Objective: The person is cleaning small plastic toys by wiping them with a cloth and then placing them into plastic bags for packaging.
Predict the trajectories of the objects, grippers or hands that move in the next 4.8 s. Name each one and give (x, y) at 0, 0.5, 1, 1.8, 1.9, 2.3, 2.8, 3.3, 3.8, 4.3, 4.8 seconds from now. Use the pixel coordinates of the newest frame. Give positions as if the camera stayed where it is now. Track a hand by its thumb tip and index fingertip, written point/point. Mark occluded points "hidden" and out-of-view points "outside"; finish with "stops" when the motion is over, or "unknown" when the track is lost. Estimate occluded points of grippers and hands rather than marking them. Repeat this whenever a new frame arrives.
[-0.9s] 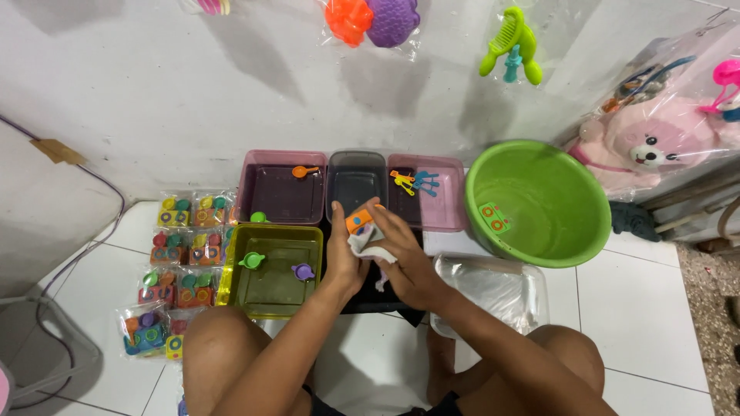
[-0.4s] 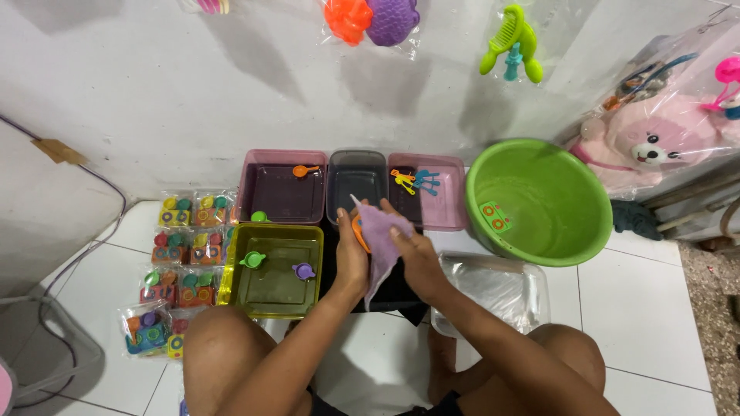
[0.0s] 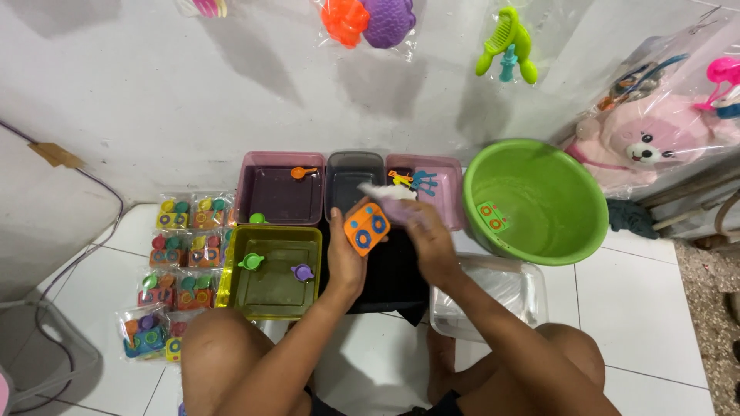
orange toy stove: (367, 228) (364, 226) (344, 229) (365, 234) (367, 238) (359, 234) (350, 229) (363, 236) (364, 241) (363, 239) (382, 229)
white and purple cloth: (393, 202) (393, 220) (360, 226) (380, 236) (382, 236) (364, 237) (371, 239) (364, 212) (367, 214) (370, 217) (405, 214)
left hand: (333, 207)/(366, 201) (337, 215)/(359, 192) (317, 208)/(349, 191) (340, 202)/(377, 198) (343, 203)/(378, 199) (331, 205)/(368, 200) (321, 206)/(357, 197) (339, 213)/(365, 215) (338, 209)/(367, 209) (337, 205)/(352, 204) (372, 214)/(377, 203)
right hand: (407, 218)/(394, 217) (406, 217)/(406, 249) (371, 250)/(357, 227) (390, 232)/(373, 224) (388, 234)/(370, 226) (386, 262)/(348, 236) (393, 242)/(372, 235) (375, 242)/(363, 212) (373, 244)/(356, 221) (371, 246)/(356, 218) (426, 202)/(427, 225)

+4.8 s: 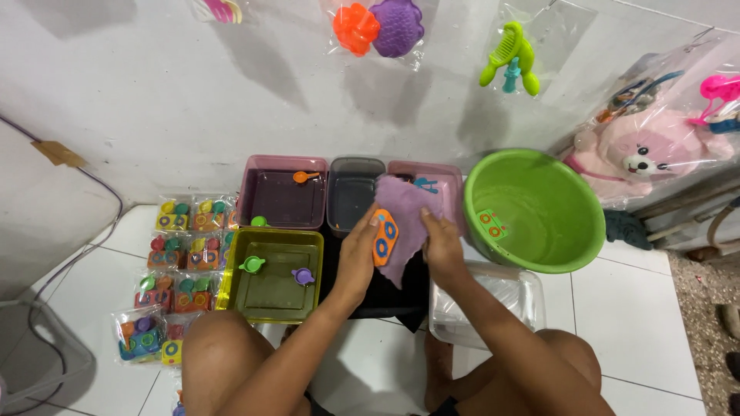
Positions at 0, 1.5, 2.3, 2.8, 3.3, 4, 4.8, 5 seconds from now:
orange toy stove: (384, 237) (376, 236) (352, 222) (364, 233) (376, 245) (374, 253) (363, 263) (358, 255)
white and purple cloth: (406, 223) (384, 216) (367, 216) (366, 225) (376, 215) (374, 219) (364, 237) (360, 242)
left hand: (375, 221)/(379, 211) (384, 240)/(394, 235) (355, 220)/(359, 209) (339, 219)/(348, 203) (341, 214)/(373, 205) (334, 206)/(386, 219) (324, 214)/(374, 218) (318, 212)/(364, 218)
right hand: (426, 212)/(427, 234) (397, 235)/(389, 205) (381, 245)/(372, 217) (382, 263)/(357, 233) (382, 242)/(374, 221) (383, 246)/(373, 218) (369, 267)/(354, 246) (379, 273)/(351, 250)

